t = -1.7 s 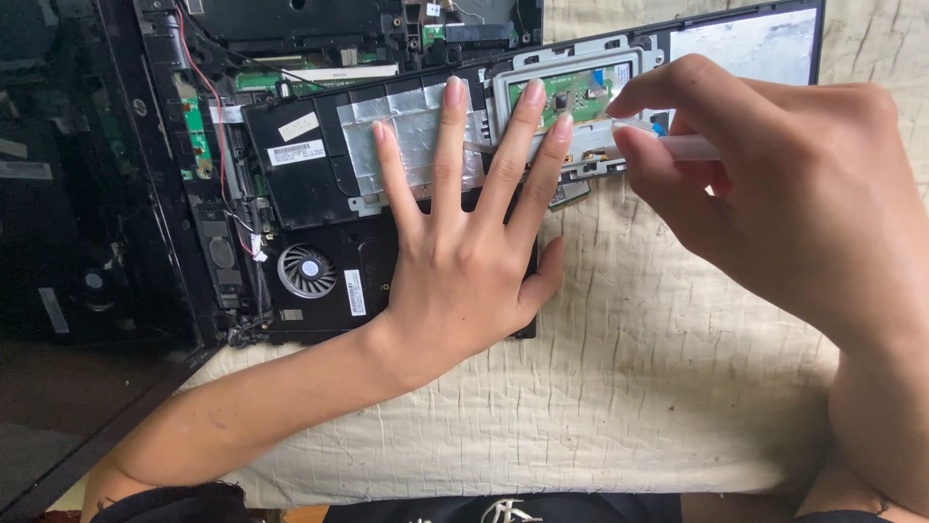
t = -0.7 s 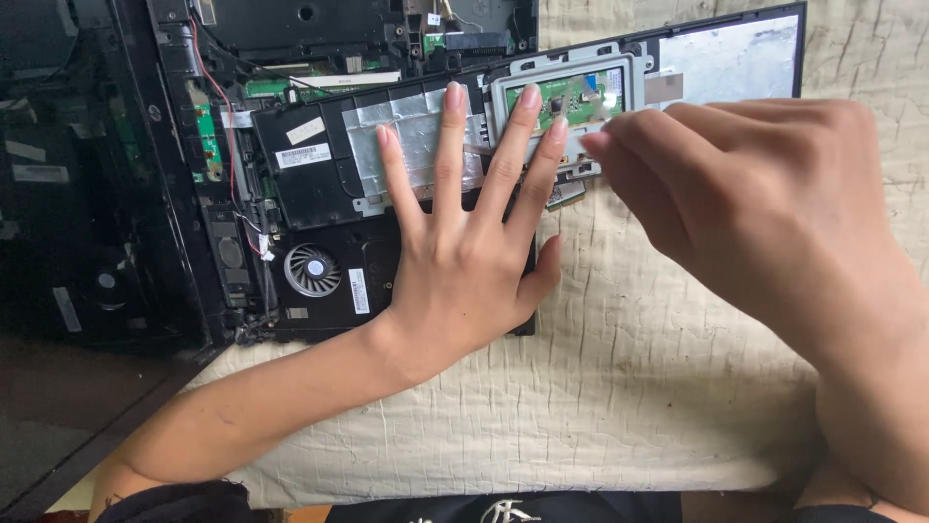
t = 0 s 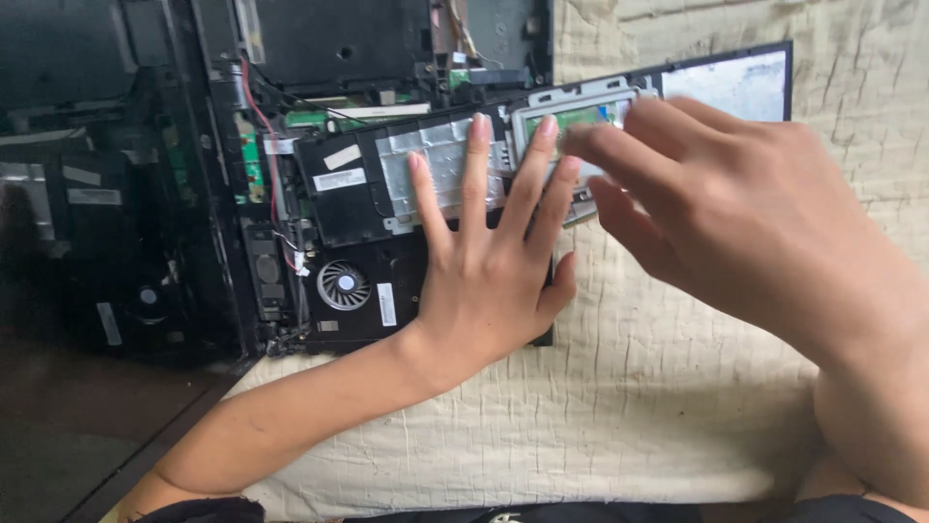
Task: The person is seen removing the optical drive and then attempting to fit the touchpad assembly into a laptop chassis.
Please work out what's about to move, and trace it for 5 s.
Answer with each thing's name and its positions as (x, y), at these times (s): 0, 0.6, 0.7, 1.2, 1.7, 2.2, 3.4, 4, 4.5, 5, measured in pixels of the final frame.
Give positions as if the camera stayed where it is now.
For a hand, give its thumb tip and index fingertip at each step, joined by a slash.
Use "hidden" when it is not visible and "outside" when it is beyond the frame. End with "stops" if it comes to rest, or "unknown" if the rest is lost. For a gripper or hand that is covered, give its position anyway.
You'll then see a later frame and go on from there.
black palm rest panel with touchpad: (546, 148) (546, 150) (544, 147) (540, 142) (543, 143) (557, 134) stops
small white screwdriver: hidden hidden hidden hidden hidden (645, 158) (650, 156) hidden hidden (616, 171)
left hand: (569, 247)/(569, 150) (572, 249)/(574, 149) (571, 246)/(572, 149) (573, 240)/(569, 146) (572, 243)/(551, 141) (553, 229)/(550, 142) (550, 232)/(560, 149) stops
right hand: (607, 175)/(593, 138) (633, 164)/(595, 151) (625, 169)/(595, 150) (603, 163)/(597, 149) (614, 162)/(576, 143) (645, 155)/(608, 124) (622, 133)/(610, 121) (620, 140)/(610, 135) (602, 158)/(593, 151) (595, 165)/(600, 169)

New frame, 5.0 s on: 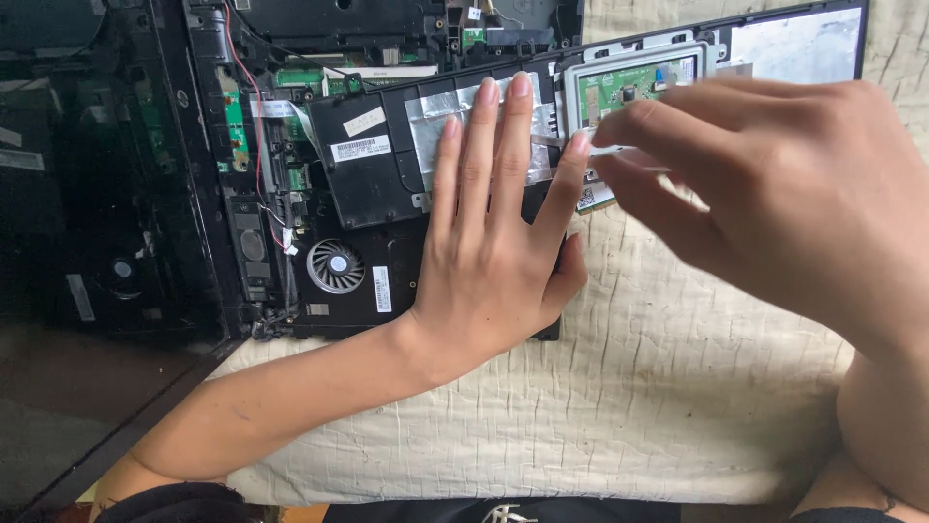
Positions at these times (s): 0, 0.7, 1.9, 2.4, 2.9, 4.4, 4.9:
small white screwdriver: (647, 160) (678, 165) (673, 153) (664, 152) (658, 153) hidden hidden
right hand: (623, 153)/(630, 157) (656, 159)/(618, 134) (660, 170)/(628, 111) (655, 160)/(617, 121) (662, 159)/(626, 130) (634, 169)/(647, 152) (648, 162)/(648, 158)

